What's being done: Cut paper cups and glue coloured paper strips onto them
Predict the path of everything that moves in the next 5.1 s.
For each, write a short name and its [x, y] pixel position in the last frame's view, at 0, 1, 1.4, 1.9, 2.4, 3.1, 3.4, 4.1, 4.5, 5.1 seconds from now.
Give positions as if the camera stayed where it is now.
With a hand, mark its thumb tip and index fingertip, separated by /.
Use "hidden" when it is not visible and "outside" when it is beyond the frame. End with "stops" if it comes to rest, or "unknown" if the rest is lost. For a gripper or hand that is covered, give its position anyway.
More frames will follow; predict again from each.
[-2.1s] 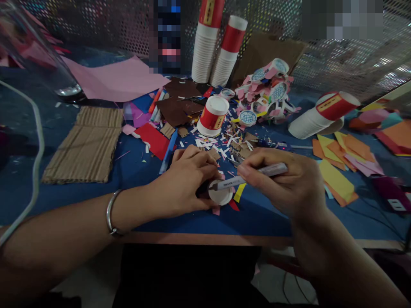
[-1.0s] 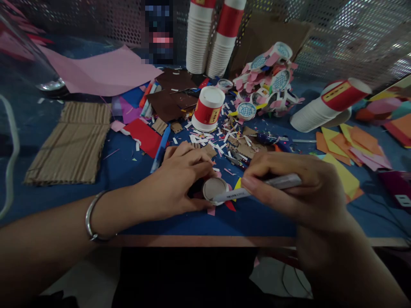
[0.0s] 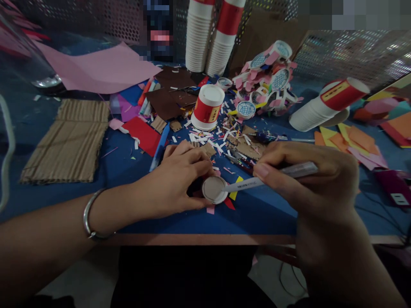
white marker pen: [270, 179] [257, 181] [260, 188] [270, 181] [265, 178] [259, 186] [264, 187] [267, 183] [269, 188] [265, 184]
right hand: [253, 167]/[262, 185] [244, 169]/[249, 186] [247, 176]/[257, 195] [254, 169]/[264, 187] [251, 164]/[258, 184] [247, 172]/[252, 193] [251, 174]/[255, 192] [253, 170]/[258, 189] [253, 175]/[259, 194] [252, 172]/[258, 191]

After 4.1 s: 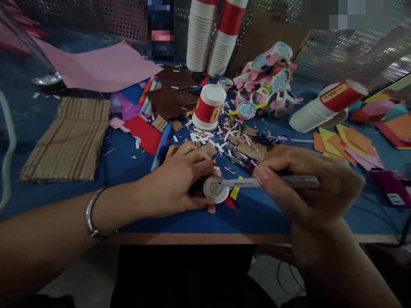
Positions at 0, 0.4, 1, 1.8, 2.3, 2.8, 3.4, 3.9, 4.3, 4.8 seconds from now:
white marker pen: [268, 182] [271, 187] [267, 183] [270, 183] [267, 190] [266, 185] [263, 184] [256, 184] [262, 183] [262, 187]
right hand: [255, 170]/[260, 188] [255, 174]/[261, 193] [254, 171]/[260, 189] [255, 171]/[262, 189] [253, 176]/[261, 195] [253, 168]/[259, 189] [252, 171]/[258, 192] [245, 172]/[251, 190] [253, 169]/[258, 190] [250, 172]/[256, 190]

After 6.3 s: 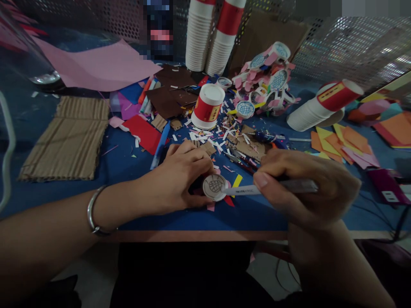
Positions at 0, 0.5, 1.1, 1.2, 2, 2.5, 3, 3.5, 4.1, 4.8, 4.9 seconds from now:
white marker pen: [269, 188] [262, 190] [256, 187] [253, 189] [254, 188] [256, 181] [255, 186] [255, 188] [259, 194] [266, 191] [266, 190]
right hand: [255, 175]/[265, 195] [248, 175]/[259, 197] [245, 173]/[252, 194] [242, 175]/[250, 197] [244, 172]/[251, 197] [246, 166]/[253, 187] [244, 170]/[250, 191] [244, 174]/[250, 195] [246, 178]/[257, 202] [249, 176]/[259, 195] [252, 176]/[260, 193]

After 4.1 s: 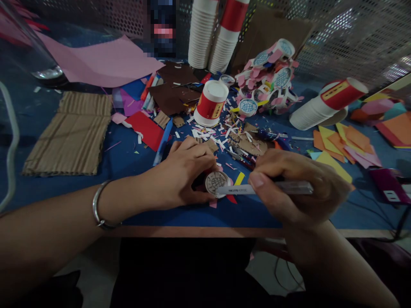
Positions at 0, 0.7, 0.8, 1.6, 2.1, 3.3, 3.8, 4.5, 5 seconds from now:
white marker pen: [263, 189] [270, 186] [271, 186] [276, 182] [275, 176] [264, 176] [265, 178] [271, 192] [288, 134]
cut paper cup base with paper strips: [217, 184] [217, 184] [216, 184] [217, 184] [218, 184] [218, 184] [218, 183] [217, 183] [206, 156]
left hand: [216, 201]/[214, 177] [216, 201]/[215, 175] [217, 201]/[216, 175] [216, 200]/[216, 176] [217, 201]/[217, 175] [217, 202]/[215, 177] [215, 200]/[216, 175] [216, 200]/[216, 175] [208, 175]/[206, 145]
right hand: [250, 173]/[261, 198] [253, 172]/[263, 190] [256, 172]/[264, 189] [258, 168]/[267, 184] [261, 162]/[270, 182] [255, 160]/[259, 181] [255, 161]/[260, 183] [255, 173]/[269, 197] [301, 118]/[293, 138]

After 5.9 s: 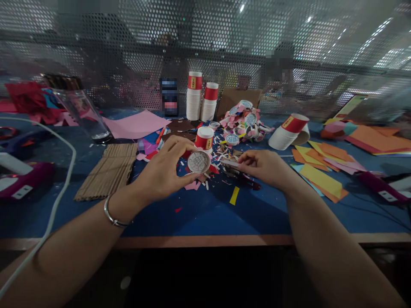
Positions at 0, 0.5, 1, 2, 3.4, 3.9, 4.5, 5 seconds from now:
cut paper cup base with paper strips: [198, 162] [201, 161] [213, 169] [211, 177] [210, 174] [208, 170] [208, 168] [208, 167]
left hand: [203, 174]/[198, 155] [205, 176]/[199, 154] [209, 180]/[213, 162] [214, 178]/[208, 168] [214, 170]/[203, 164] [211, 163]/[201, 159] [212, 174]/[199, 153] [211, 173]/[198, 149]
right hand: [238, 166]/[238, 165] [241, 163]/[241, 163] [218, 167]/[217, 168] [215, 176]/[221, 175] [217, 163]/[223, 172] [214, 168]/[221, 173] [213, 171]/[222, 174] [212, 172]/[218, 174]

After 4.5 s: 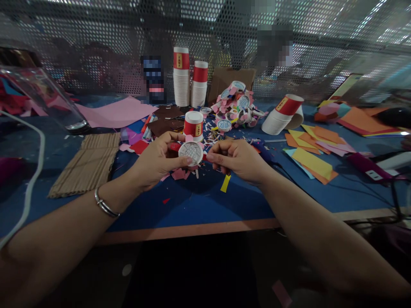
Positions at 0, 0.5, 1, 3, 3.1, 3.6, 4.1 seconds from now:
cut paper cup base with paper strips: [191, 154] [191, 153] [191, 155] hidden [239, 83] stops
left hand: [199, 162]/[186, 140] [199, 160]/[185, 136] [199, 164]/[187, 138] [194, 164]/[190, 163] [194, 165]/[189, 164] [193, 169]/[193, 167] [167, 126]/[153, 126]

